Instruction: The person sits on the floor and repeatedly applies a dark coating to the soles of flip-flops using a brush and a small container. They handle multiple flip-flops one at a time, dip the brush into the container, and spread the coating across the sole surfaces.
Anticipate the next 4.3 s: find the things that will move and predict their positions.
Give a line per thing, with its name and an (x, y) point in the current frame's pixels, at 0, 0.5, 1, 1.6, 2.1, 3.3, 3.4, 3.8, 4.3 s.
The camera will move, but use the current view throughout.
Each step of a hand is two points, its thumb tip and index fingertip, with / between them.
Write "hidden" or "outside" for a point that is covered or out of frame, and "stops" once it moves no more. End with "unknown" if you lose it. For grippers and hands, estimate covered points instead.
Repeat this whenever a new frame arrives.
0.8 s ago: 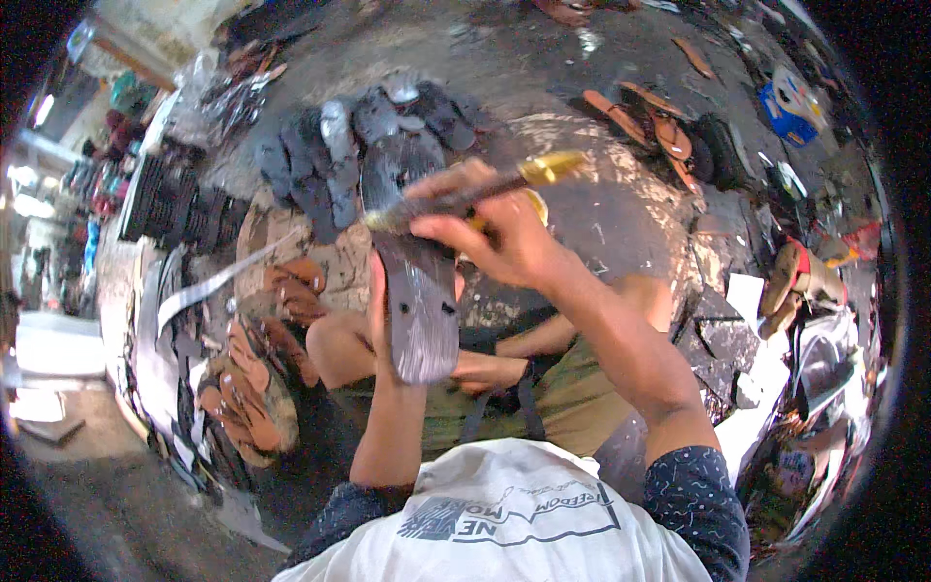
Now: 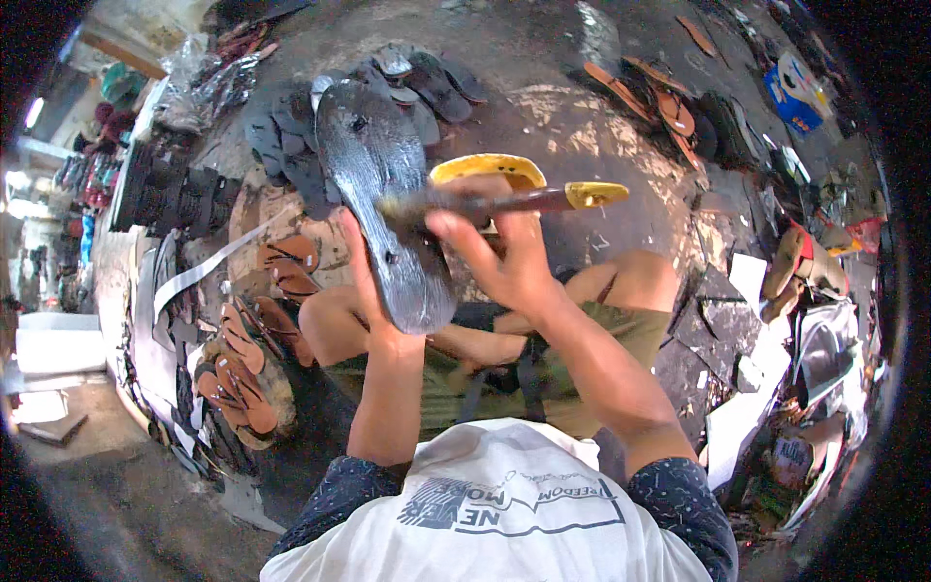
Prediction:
wooden brush with yellow tip: (502, 201) (498, 272) (498, 271) (548, 247) (712, 244) (493, 183) (517, 145) (694, 88) (438, 245)
flip-flop with black sole: (381, 204) (355, 189) (362, 200) (430, 153) (482, 59) (495, 61) stops
brown flip-flop with black sole: (295, 288) (295, 288) (295, 288) (295, 288) (295, 288) (279, 278) (256, 302) (263, 307) (350, 261)
left hand: (327, 220)/(384, 179) (316, 206)/(348, 158) (298, 237)/(371, 163) (435, 217)/(452, 195) (486, 78)/(486, 85) (290, 295)/(287, 292) (270, 321)/(264, 311) (293, 313)/(283, 293) (306, 261)/(354, 217)
right hand: (437, 223)/(446, 192) (483, 277)/(463, 260) (490, 273)/(464, 258) (535, 244)/(520, 236) (697, 231)/(696, 221) (492, 191)/(497, 177) (499, 157)/(502, 144) (675, 87)/(670, 82) (381, 268)/(383, 234)

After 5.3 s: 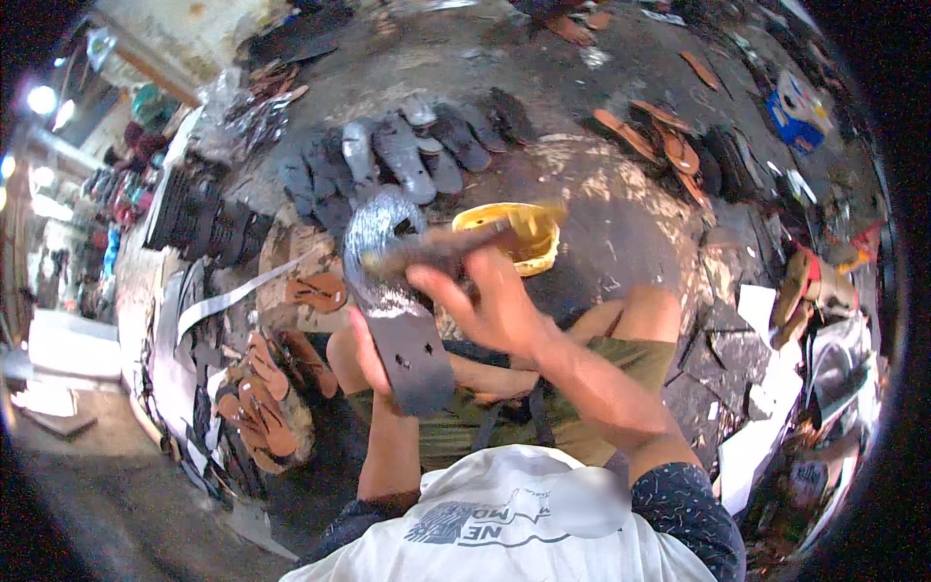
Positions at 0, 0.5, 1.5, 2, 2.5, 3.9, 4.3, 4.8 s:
wooden brush with yellow tip: (458, 243) (489, 317) (469, 306) (494, 344) (527, 308) (622, 199) (543, 216) (569, 193)
brown flip-flop with black sole: (397, 298) (357, 261) (394, 258) (380, 253) (380, 247) hidden hidden hidden
brown flip-flop with dark straps: (316, 292) (316, 292) (316, 292) (316, 292) (316, 292) (316, 292) (326, 294) (328, 365)
left hand: (342, 312)/(388, 275) (306, 263)/(351, 223) (349, 266)/(397, 241) (334, 257)/(388, 234) (335, 252)/(387, 223) (277, 318)/(264, 327) (315, 304)/(308, 299) (324, 380)/(315, 369)
right hand: (417, 288)/(424, 256) (446, 353)/(440, 324) (412, 343)/(413, 321) (444, 380)/(434, 346) (472, 337)/(475, 304) (615, 234)/(610, 203) (536, 228)/(541, 215) (558, 207)/(561, 191)

